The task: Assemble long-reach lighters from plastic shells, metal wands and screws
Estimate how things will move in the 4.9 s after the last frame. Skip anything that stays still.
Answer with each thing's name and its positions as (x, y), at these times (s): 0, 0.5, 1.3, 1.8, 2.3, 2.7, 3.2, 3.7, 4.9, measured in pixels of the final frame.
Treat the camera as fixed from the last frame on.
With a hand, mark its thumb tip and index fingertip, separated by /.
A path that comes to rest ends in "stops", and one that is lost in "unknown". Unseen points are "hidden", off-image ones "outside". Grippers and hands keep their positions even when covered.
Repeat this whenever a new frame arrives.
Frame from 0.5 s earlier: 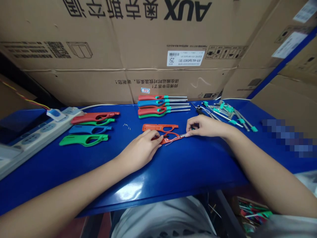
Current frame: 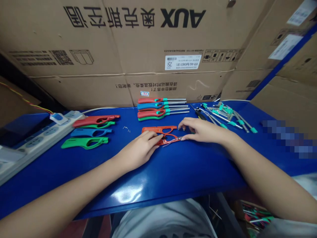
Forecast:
left hand: (158, 146)/(165, 139) (158, 146)/(166, 145) (157, 147)/(164, 145) (157, 149)/(167, 147) (158, 152)/(165, 148) (158, 151)/(165, 148) (158, 151)/(166, 148) (157, 151)/(166, 147) (155, 145)/(165, 141)
right hand: (181, 140)/(179, 131) (173, 139)/(174, 139) (175, 143)/(172, 143) (176, 146)/(171, 145) (176, 148)/(168, 145) (175, 149)/(167, 145) (175, 150)/(169, 146) (174, 151)/(167, 146) unknown

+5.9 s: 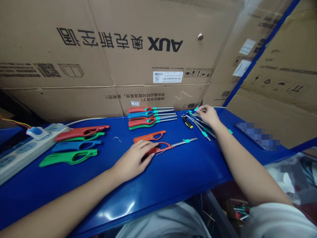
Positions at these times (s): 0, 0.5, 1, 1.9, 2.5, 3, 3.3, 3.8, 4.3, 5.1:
red lighter body with metal wand: (159, 149) (159, 149) (156, 151) (150, 153) (149, 152) (149, 152) (149, 152) (149, 151) (151, 150) (157, 154)
small teal plastic trigger: (197, 109) (176, 132) (162, 145) (156, 149) (157, 150) (155, 149) (155, 150) (154, 150) (156, 150) (160, 152)
left hand: (153, 154)/(160, 145) (154, 152)/(158, 145) (153, 154)/(155, 149) (152, 156)/(154, 151) (155, 155)/(156, 151) (156, 152)/(154, 152) (155, 152)/(154, 152) (156, 151)/(154, 152) (156, 152)/(155, 150) (155, 152)/(159, 148)
right hand: (196, 112)/(196, 112) (177, 136)/(178, 130) (167, 145)/(167, 146) (163, 150)/(163, 153) (162, 152)/(162, 153) (160, 152)/(161, 153) (161, 152)/(161, 154) (160, 151)/(160, 151) (162, 151)/(157, 144) (174, 125)/(169, 121)

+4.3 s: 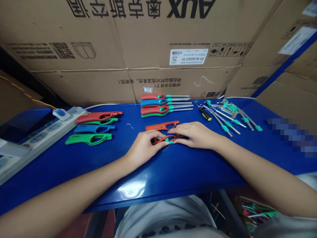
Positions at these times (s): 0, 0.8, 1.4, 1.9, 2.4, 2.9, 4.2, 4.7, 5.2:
red lighter body with metal wand: (163, 140) (169, 144) (170, 145) (169, 143) stops
small teal plastic trigger: (168, 140) (173, 142) (173, 143) (176, 141) (175, 141) (174, 141) (173, 139) stops
small clear lighter gas tank: hidden hidden hidden (217, 102) (166, 135) (164, 130) (161, 136) stops
left hand: (168, 142)/(167, 140) (167, 142)/(171, 138) (164, 151)/(171, 141) (170, 147)/(171, 137) (167, 135)/(170, 137) (164, 135)/(167, 134) (167, 137)/(167, 136) stops
right hand: (175, 142)/(169, 134) (190, 115)/(184, 110) (227, 112)/(228, 108) (212, 108)/(214, 107) (167, 141)/(167, 138) (177, 146)/(177, 145) (171, 134)/(171, 135) stops

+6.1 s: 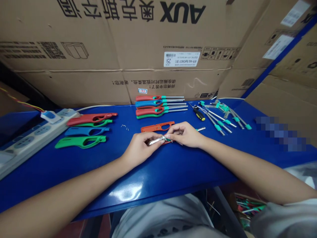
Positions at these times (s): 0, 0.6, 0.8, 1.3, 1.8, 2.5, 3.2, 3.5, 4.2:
red lighter body with metal wand: (164, 142) (164, 142) (164, 142) (164, 142) (164, 142) (164, 142) (161, 140) (160, 141) (158, 142)
left hand: (164, 141)/(164, 139) (164, 140)/(164, 138) (164, 140)/(163, 138) (164, 140)/(163, 138) (163, 140)/(163, 138) (162, 138)/(161, 136) (157, 145)/(157, 141) (156, 145)/(155, 144) (156, 145)/(157, 145)
right hand: (163, 139)/(167, 139) (164, 133)/(168, 136) (163, 135)/(168, 137) (163, 131)/(167, 136) (163, 133)/(166, 136) (164, 127)/(167, 133) (168, 124)/(168, 129) (166, 133)/(161, 133) (169, 146)/(158, 145)

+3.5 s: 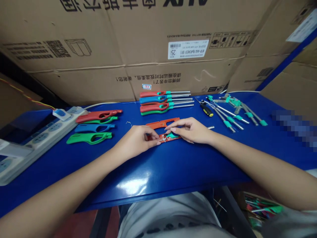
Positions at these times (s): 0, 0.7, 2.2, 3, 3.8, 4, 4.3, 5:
red lighter body with metal wand: (164, 138) (162, 139) (168, 136) (169, 135) (169, 136) stops
left hand: (160, 142)/(160, 141) (161, 142)/(161, 142) (161, 143)/(174, 139) (163, 142)/(173, 138) (162, 142)/(173, 137) (160, 140)/(172, 136) (157, 139)/(170, 136) (158, 132)/(165, 121)
right hand: (170, 130)/(165, 130) (174, 143)/(163, 142) (179, 135)/(178, 135) (178, 135)/(177, 135) (178, 134)/(176, 135) (180, 125)/(172, 125) (181, 124)/(175, 125) (177, 121)/(179, 119)

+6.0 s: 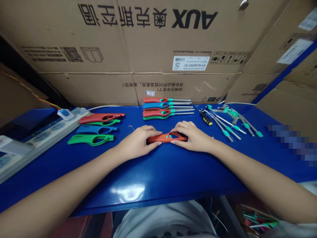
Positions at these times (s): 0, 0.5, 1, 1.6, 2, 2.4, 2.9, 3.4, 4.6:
red lighter body with metal wand: (166, 141) (165, 140) (166, 137) (166, 134) (166, 137) (167, 139) (167, 135) (162, 131) (169, 139)
red lighter shell half: (165, 137) (165, 138) (166, 135) (166, 132) (165, 135) (166, 137) (166, 134) (161, 130) (168, 138)
left hand: (161, 142)/(165, 134) (158, 143)/(161, 138) (163, 141)/(160, 139) (162, 139)/(162, 130) (164, 144)/(164, 133) (164, 145)/(164, 138) (163, 140)/(164, 131) (158, 135)/(157, 133) (166, 146)/(167, 134)
right hand: (172, 142)/(170, 135) (171, 144)/(169, 135) (177, 135)/(178, 135) (179, 130)/(180, 132) (176, 140)/(168, 132) (176, 140)/(168, 137) (179, 135)/(174, 134) (184, 128)/(182, 124) (183, 135)/(186, 134)

